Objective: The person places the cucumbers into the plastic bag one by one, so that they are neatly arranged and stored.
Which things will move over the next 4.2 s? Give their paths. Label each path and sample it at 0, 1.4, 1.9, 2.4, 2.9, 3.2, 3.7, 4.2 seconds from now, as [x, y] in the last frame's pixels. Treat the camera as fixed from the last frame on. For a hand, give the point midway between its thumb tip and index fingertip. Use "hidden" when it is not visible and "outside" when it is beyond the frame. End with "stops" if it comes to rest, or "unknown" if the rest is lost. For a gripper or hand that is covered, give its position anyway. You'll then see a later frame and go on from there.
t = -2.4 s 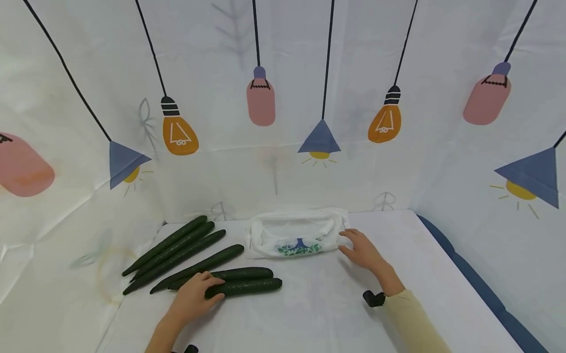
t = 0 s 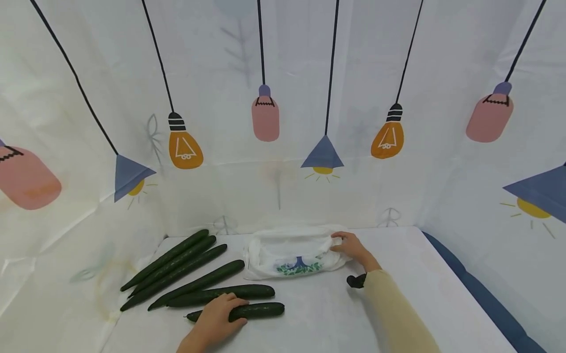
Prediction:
straight green cucumber: [237, 312] [237, 311] [237, 312] [243, 297] [267, 267] [280, 256] [293, 241] [299, 240]
left hand: [248, 318] [246, 317] [236, 320] [241, 305] [263, 275] [276, 263] [292, 246] [300, 244]

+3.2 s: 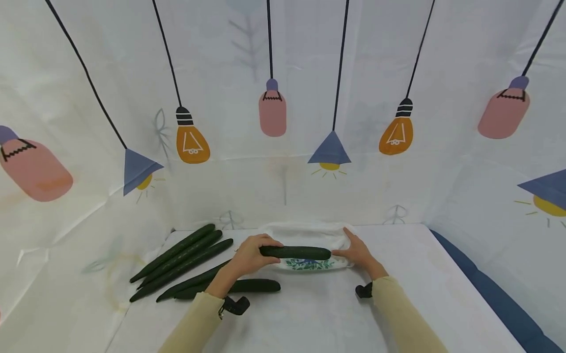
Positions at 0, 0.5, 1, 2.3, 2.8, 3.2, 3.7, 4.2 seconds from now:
straight green cucumber: [286, 252] [299, 237] [305, 237] [305, 227] [304, 230] stops
left hand: [282, 258] [298, 243] [305, 241] [306, 231] [305, 235] [300, 232] [292, 231] [271, 252]

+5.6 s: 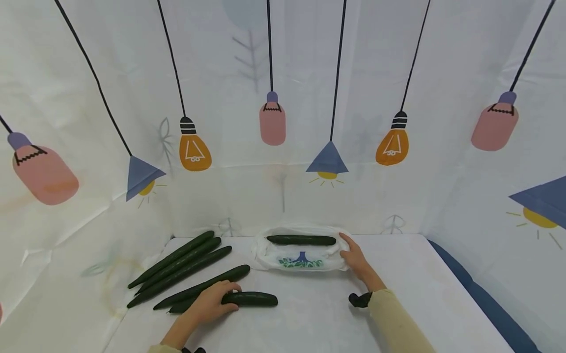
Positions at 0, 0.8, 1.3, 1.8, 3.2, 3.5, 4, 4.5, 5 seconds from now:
slightly curved green cucumber: [224, 299] [238, 287] [248, 281] [264, 260] [293, 237] [295, 235] [298, 237] [300, 240] [299, 244]
left hand: [239, 304] [251, 292] [259, 284] [274, 265] [305, 239] [308, 237] [311, 241] [313, 244] [311, 246]
right hand: [344, 247] [339, 249] [336, 255] [339, 250] stops

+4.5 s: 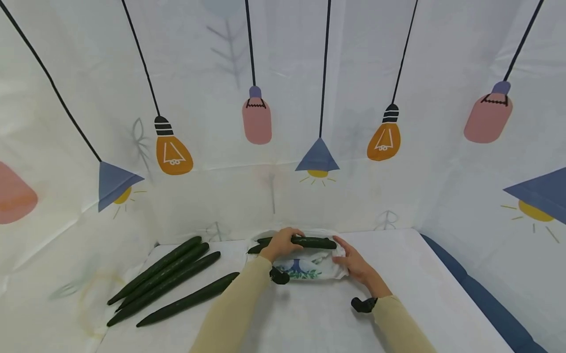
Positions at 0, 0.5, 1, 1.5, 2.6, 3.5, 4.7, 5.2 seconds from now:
left hand: [305, 246] [303, 248] [302, 252] [297, 250] [252, 262] [202, 298] stops

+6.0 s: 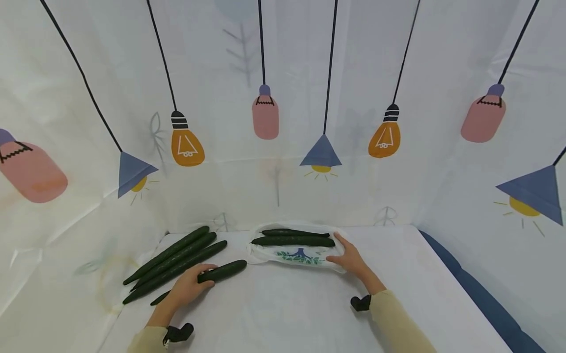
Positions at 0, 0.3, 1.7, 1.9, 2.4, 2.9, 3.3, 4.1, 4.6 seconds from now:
long tapered green cucumber: [201, 278] [204, 274] [254, 240] [264, 241] [277, 239] [287, 239] [292, 241] [294, 244] [294, 247]
left hand: [214, 280] [216, 276] [262, 243] [270, 244] [284, 242] [294, 243] [305, 245] [309, 248] [308, 250]

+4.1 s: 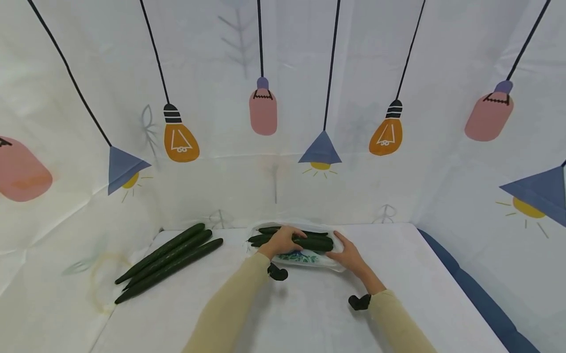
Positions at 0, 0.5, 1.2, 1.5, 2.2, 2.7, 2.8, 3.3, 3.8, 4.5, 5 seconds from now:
left hand: [307, 247] [306, 249] [304, 251] [304, 252] [297, 250] [282, 250] [278, 250] [248, 250] [204, 250] [170, 260] [165, 269]

